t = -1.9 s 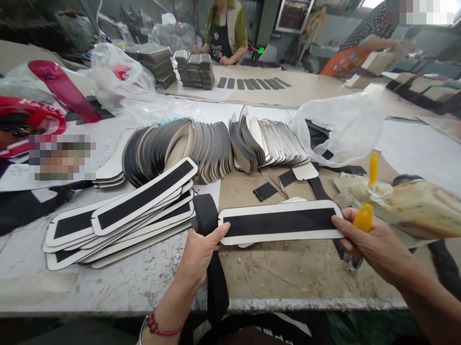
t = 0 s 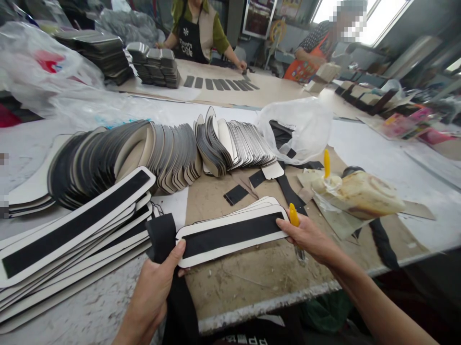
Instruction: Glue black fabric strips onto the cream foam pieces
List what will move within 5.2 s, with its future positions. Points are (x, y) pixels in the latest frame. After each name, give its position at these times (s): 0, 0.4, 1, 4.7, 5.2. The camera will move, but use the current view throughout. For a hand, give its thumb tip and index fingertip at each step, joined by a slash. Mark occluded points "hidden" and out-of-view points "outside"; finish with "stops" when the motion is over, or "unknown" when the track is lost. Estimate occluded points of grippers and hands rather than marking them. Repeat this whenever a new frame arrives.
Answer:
yellow-handled glue brush: (296, 228) (297, 226) (289, 227) (352, 168) (360, 175)
bunch of black fabric strips: (166, 251) (168, 255) (152, 260) hidden (191, 230)
cream foam piece with black strip: (232, 235) (235, 235) (231, 233) hidden (72, 226)
cream foam piece: (251, 207) (251, 207) (251, 207) (251, 207) (256, 225)
left hand: (191, 238)/(188, 240) (189, 238)/(187, 249) (179, 242)/(177, 245) unknown
right hand: (276, 220)/(286, 230) (280, 219)/(288, 229) (268, 220)/(282, 230) (345, 164)/(345, 168) (352, 173)/(355, 175)

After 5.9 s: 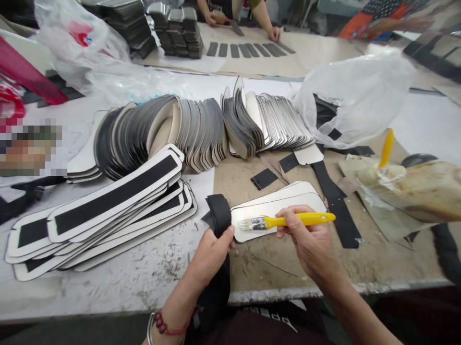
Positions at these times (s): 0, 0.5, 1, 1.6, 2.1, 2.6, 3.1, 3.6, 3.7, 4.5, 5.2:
yellow-handled glue brush: (287, 221) (315, 221) (351, 217) (295, 236) (287, 234) (351, 223) (427, 240) (286, 261) (294, 249) (270, 218) (249, 211)
bunch of black fabric strips: (219, 222) (217, 220) (218, 220) (216, 220) (217, 221) (216, 219) (210, 231) (239, 252) (237, 258) (215, 215) (216, 212)
cream foam piece: (277, 217) (273, 218) (272, 218) (274, 217) (274, 215) (276, 217) (293, 234) (293, 234) (293, 234) (280, 215) (273, 204)
black fabric strip: hidden hidden hidden hidden hidden hidden hidden (257, 239) (267, 243) (280, 233) (272, 222)
left hand: (234, 225)/(234, 245) (234, 226)/(233, 247) (235, 227)/(233, 247) (235, 225)/(234, 247) (233, 225)/(233, 245) (235, 226)/(234, 246) (231, 233)/(236, 242) (266, 263)/(269, 280) (268, 270)/(271, 280) (237, 223)/(233, 231) (234, 220)/(232, 233)
right hand: (288, 213)/(282, 217) (309, 216)/(308, 217) (342, 216)/(339, 214) (290, 232)/(286, 235) (284, 230)/(280, 233) (341, 218)/(338, 217) (377, 222)/(357, 223) (264, 244)/(268, 252) (281, 233)/(280, 239) (258, 227)/(268, 232) (247, 220)/(251, 221)

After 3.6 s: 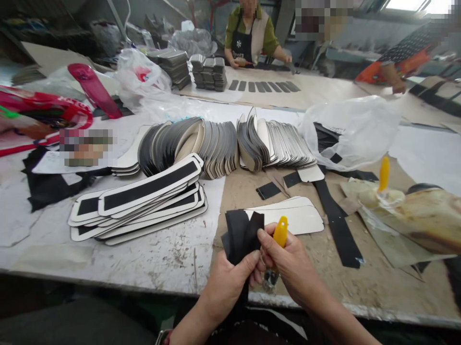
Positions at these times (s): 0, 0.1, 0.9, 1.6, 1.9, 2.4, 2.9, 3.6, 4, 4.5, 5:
yellow-handled glue brush: (277, 247) (286, 242) (270, 221) (252, 215) (252, 216) (326, 216) (315, 212) (312, 209) (316, 207) (330, 208) (339, 224)
bunch of black fabric strips: (240, 240) (238, 247) (223, 212) (223, 211) (226, 210) (226, 212) (226, 212) (228, 212) (228, 211) (225, 212) (204, 219)
cream foam piece: (288, 220) (288, 220) (275, 210) (271, 203) (277, 206) (277, 213) (278, 213) (280, 210) (281, 211) (277, 213) (273, 221)
black fabric strip: (256, 230) (264, 236) (277, 234) (272, 227) (274, 227) (274, 222) (272, 221) (271, 220) (272, 219) (274, 217) (276, 224)
left hand: (261, 250)/(263, 267) (263, 258)/(265, 271) (240, 220)/(237, 228) (238, 220)/(235, 231) (241, 220)/(236, 231) (244, 220)/(235, 236) (245, 221)/(236, 237) (247, 221)/(238, 235) (246, 222)/(237, 238) (244, 220)/(235, 237) (224, 222)/(219, 230)
right hand: (260, 230)/(264, 242) (275, 225)/(275, 234) (258, 227)/(266, 232) (249, 222)/(253, 224) (249, 224)/(253, 223) (315, 216)/(319, 221) (306, 212)/(313, 213) (303, 210)/(308, 212) (305, 209)/(315, 212) (317, 203)/(324, 217) (313, 213)/(319, 228)

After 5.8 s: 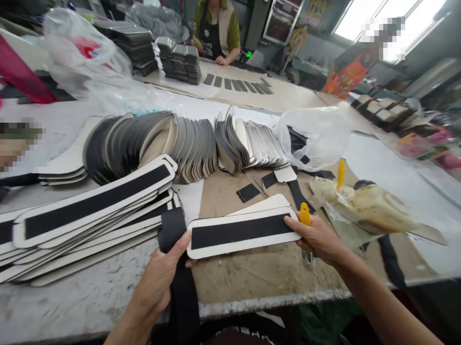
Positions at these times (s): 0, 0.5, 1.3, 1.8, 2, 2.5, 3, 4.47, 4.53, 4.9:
yellow-handled glue brush: (306, 228) (298, 231) (277, 214) (281, 215) (283, 217) (280, 218) (279, 218) (371, 189) (392, 187) (388, 180)
bunch of black fabric strips: (174, 240) (176, 248) (146, 244) (147, 244) (151, 248) (149, 244) (148, 245) hidden hidden hidden
cream foam piece: (243, 232) (249, 233) (216, 235) (220, 235) (224, 237) (221, 234) (222, 234) (149, 173) stops
black fabric strip: (243, 231) (249, 232) (217, 234) (221, 234) (224, 236) (222, 233) (222, 233) (148, 173) stops
left hand: (196, 232)/(193, 245) (192, 240)/(198, 228) (171, 238)/(165, 225) (175, 240)/(167, 224) (176, 246)/(174, 231) (178, 239)/(172, 227) (176, 241)/(172, 227) unknown
right hand: (286, 217)/(296, 231) (284, 219)/(291, 229) (254, 211)/(268, 220) (260, 211)/(273, 222) (266, 211)/(273, 220) (258, 216)/(273, 225) (259, 217)/(276, 228) (380, 172)/(358, 184) (397, 172)/(378, 182) (378, 175)/(379, 179)

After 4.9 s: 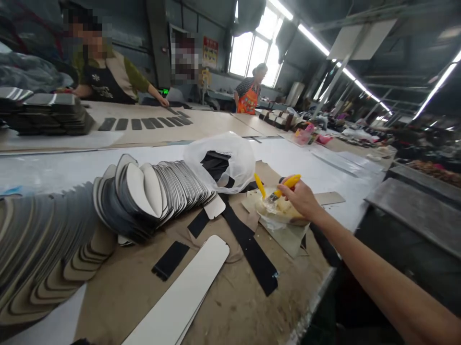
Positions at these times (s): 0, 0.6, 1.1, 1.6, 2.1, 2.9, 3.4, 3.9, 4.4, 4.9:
yellow-handled glue brush: (285, 186) (276, 198) (224, 276) (190, 299) (223, 257) outside outside outside (225, 299) (132, 342)
cream foam piece: (181, 297) (170, 311) (155, 331) outside outside outside outside outside outside outside
right hand: (277, 184)/(281, 186) (271, 197)/(272, 199) (224, 263)/(225, 267) (184, 291)/(190, 290) (217, 255)/(220, 256) (165, 342)/outside outside outside (193, 307)/(210, 298) outside

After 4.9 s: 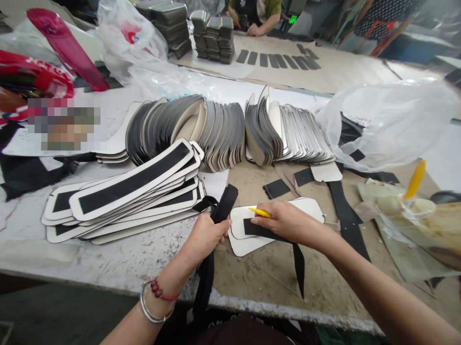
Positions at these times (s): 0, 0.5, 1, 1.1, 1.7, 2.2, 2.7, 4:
yellow-handled glue brush: (264, 214) (249, 209) (246, 211) (245, 211) (320, 209) (310, 209) (317, 208) (358, 241)
bunch of black fabric strips: (218, 208) (214, 206) (216, 206) (219, 204) (221, 208) (217, 203) (217, 205) (203, 219)
cream foam piece: (277, 218) (269, 207) (277, 210) (281, 211) (282, 218) (279, 215) (281, 215) (282, 236)
black fabric strip: (294, 241) (276, 236) (278, 239) (278, 240) (273, 221) (269, 220) (268, 219) (274, 231)
left hand: (232, 220)/(229, 226) (231, 217)/(228, 230) (236, 219)/(231, 229) (236, 219)/(231, 229) (237, 220)/(228, 224) (237, 218)/(227, 230) (236, 216)/(224, 232) (228, 225)/(222, 217)
right hand: (254, 220)/(262, 227) (243, 214)/(246, 217) (241, 214)/(246, 216) (240, 217)/(245, 216) (310, 211)/(308, 211) (303, 213)/(304, 209) (309, 211)/(313, 209) (328, 223)/(340, 237)

